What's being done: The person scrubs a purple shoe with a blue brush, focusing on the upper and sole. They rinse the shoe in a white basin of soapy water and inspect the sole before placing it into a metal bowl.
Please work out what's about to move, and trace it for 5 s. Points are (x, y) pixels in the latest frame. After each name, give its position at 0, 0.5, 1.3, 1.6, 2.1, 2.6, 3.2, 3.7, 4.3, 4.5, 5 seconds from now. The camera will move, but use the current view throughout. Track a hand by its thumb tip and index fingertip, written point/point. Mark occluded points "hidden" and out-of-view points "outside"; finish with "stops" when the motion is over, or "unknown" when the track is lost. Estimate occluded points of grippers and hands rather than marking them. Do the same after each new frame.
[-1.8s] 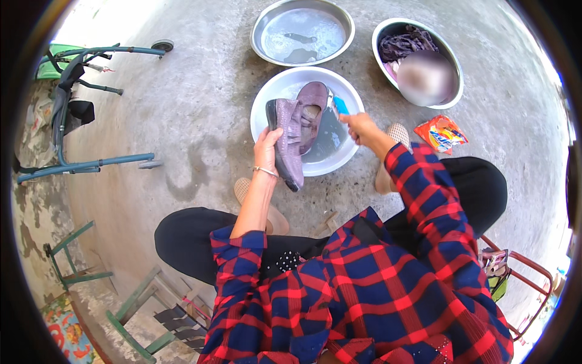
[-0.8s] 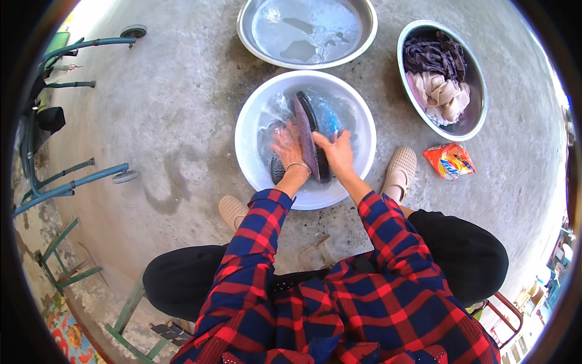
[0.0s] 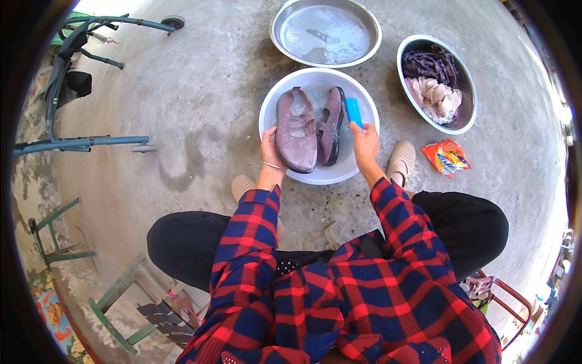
purple dotted shoe: (296, 130) (307, 153) (292, 154) (301, 152) (290, 146) (287, 145) (294, 147) (287, 138) (293, 140) (304, 147) (294, 153)
blue scrub brush: (354, 114) (303, 111) (292, 138) (304, 97) (305, 133) (302, 143) (293, 105) (309, 107) (309, 175) (322, 191) (345, 154)
left hand: (272, 126)/(289, 123) (283, 133)/(307, 125) (271, 137)/(292, 130) (280, 133)/(300, 125) (266, 132)/(288, 126) (265, 134)/(287, 127) (267, 134)/(290, 126) (272, 144)/(282, 115) (243, 136)/(287, 119) (253, 137)/(302, 120) (271, 156)/(312, 125)
right hand: (349, 124)/(358, 129) (307, 125)/(323, 122) (304, 146)/(309, 146) (308, 110)/(326, 112) (310, 149)/(329, 152) (312, 152)/(321, 152) (300, 118)/(315, 126) (325, 110)/(336, 137) (321, 172)/(342, 181) (330, 193)/(350, 188) (368, 159)/(382, 148)

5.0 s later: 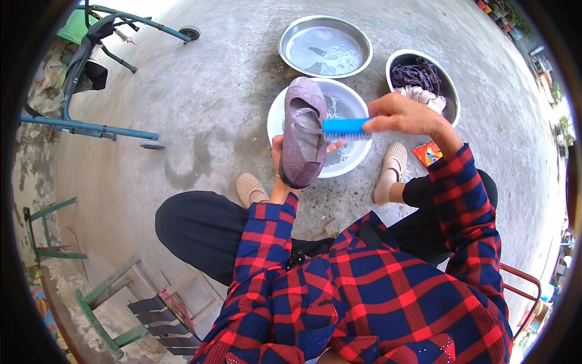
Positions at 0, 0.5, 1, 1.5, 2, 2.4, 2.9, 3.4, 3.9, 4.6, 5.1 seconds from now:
purple dotted shoe: (304, 133) (318, 134) (316, 142) (319, 142) (314, 140) (316, 140) (313, 137) stops
blue scrub brush: (346, 128) (341, 77) (328, 102) (325, 99) (320, 105) (328, 92) (317, 115) (329, 102) (323, 111) (319, 125) (334, 92)
left hand: (285, 132)/(319, 112) (313, 122)/(336, 119) (317, 136)/(333, 125) (317, 140)/(334, 125) (315, 140)/(327, 121) (312, 133)/(328, 122) (303, 131)/(318, 120) (308, 136)/(323, 126) (308, 135)/(320, 123) stops
right hand: (365, 128)/(375, 125) (354, 94)/(366, 100) (338, 118)/(353, 116) (337, 118)/(352, 113) (333, 125)/(349, 116) (337, 115)/(353, 110) (332, 128)/(348, 121) (340, 122)/(356, 117) (335, 124)/(352, 121) (334, 129)/(349, 128) (343, 112)/(358, 112)

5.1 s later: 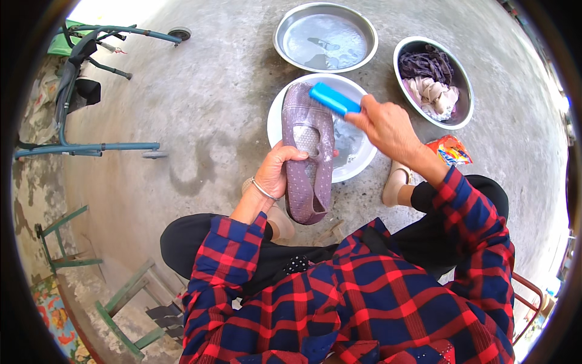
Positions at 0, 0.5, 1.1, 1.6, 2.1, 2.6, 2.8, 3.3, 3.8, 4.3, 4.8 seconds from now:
blue scrub brush: (335, 100) (317, 136) (327, 111) (317, 124) (329, 102) (323, 120) (337, 89) (328, 101) (318, 116) (335, 73) (322, 90)
left hand: (303, 152)/(319, 133) (293, 148)/(310, 140) (303, 145)/(322, 130) (304, 147)/(320, 133) (308, 148)/(324, 133) (308, 145)/(323, 130) (310, 148)/(325, 133) (317, 148)/(332, 136) (307, 149)/(323, 135) (315, 152)/(330, 131) (316, 152)/(323, 131)
right hand: (346, 124)/(363, 121) (340, 145)/(355, 139) (344, 129)/(361, 121) (334, 137)/(352, 132) (341, 125)/(359, 120) (339, 132)/(355, 126) (346, 116)/(363, 112) (340, 120)/(357, 119) (336, 130)/(354, 126) (345, 103)/(363, 103) (338, 112)/(359, 105)

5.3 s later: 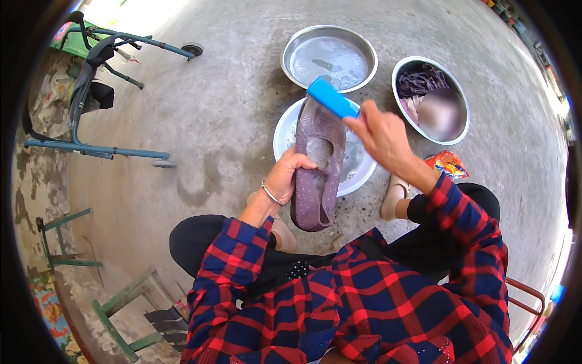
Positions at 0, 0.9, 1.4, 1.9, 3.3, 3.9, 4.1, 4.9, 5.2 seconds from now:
purple dotted shoe: (318, 158) (312, 160) (310, 162) (300, 159) (305, 166) (314, 169) (314, 171) (315, 170) (315, 166)
blue scrub brush: (333, 99) (335, 103) (337, 106) (335, 126) (344, 115) (323, 137) (345, 107) (324, 126) (336, 102)
left hand: (312, 163)/(326, 146) (306, 159)/(322, 144) (302, 158)/(322, 145) (296, 145)/(320, 143) (298, 160)/(327, 150) (309, 169)/(327, 149) (310, 171)/(330, 153) (316, 166)/(325, 150) (321, 164)/(325, 147)
right hand: (346, 121)/(364, 118) (347, 125)/(365, 117) (351, 124)/(367, 117) (358, 138)/(373, 134) (365, 126)/(374, 118) (346, 143)/(362, 133) (361, 116)/(374, 108) (347, 138)/(360, 129) (355, 116)/(370, 114)

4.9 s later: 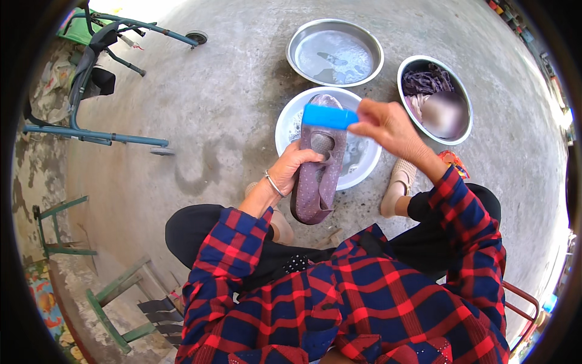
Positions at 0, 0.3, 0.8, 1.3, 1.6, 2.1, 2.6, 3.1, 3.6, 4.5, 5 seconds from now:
purple dotted shoe: (319, 161) (319, 157) (319, 159) (320, 160) (318, 156) (317, 152) (317, 154) (315, 157) (316, 156) (311, 147) (320, 149)
blue scrub brush: (330, 117) (344, 94) (322, 145) (341, 99) (338, 113) (343, 102) (347, 100) (342, 114) (344, 87) (348, 81) (336, 100)
left hand: (320, 157)/(330, 142) (326, 155)/(329, 139) (333, 166)/(332, 142) (317, 169)/(333, 142) (314, 163)/(335, 139) (314, 160)/(332, 137) (322, 157)/(333, 139) (318, 149)/(332, 143) (321, 151)/(334, 144) (309, 148)/(327, 133) (315, 153)/(327, 133)
right hand: (353, 130)/(366, 123) (363, 109)/(377, 108) (345, 153)/(358, 140) (357, 112)/(372, 109) (357, 123)/(372, 119) (359, 118)/(375, 114) (363, 112)/(379, 110) (364, 124)/(379, 119) (361, 104)/(373, 109) (359, 101)/(373, 107) (351, 113)/(369, 114)

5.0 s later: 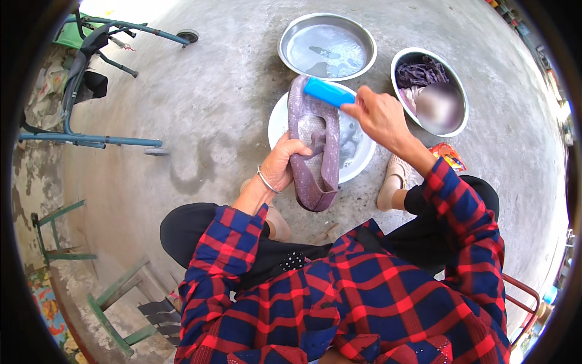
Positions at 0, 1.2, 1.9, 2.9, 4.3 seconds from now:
blue scrub brush: (329, 94) (320, 118) (319, 121) (332, 94) (307, 125)
right hand: (344, 107)/(362, 108) (330, 136)/(350, 132) (331, 137)/(348, 134) (342, 111)/(361, 110) (325, 143)/(340, 131)

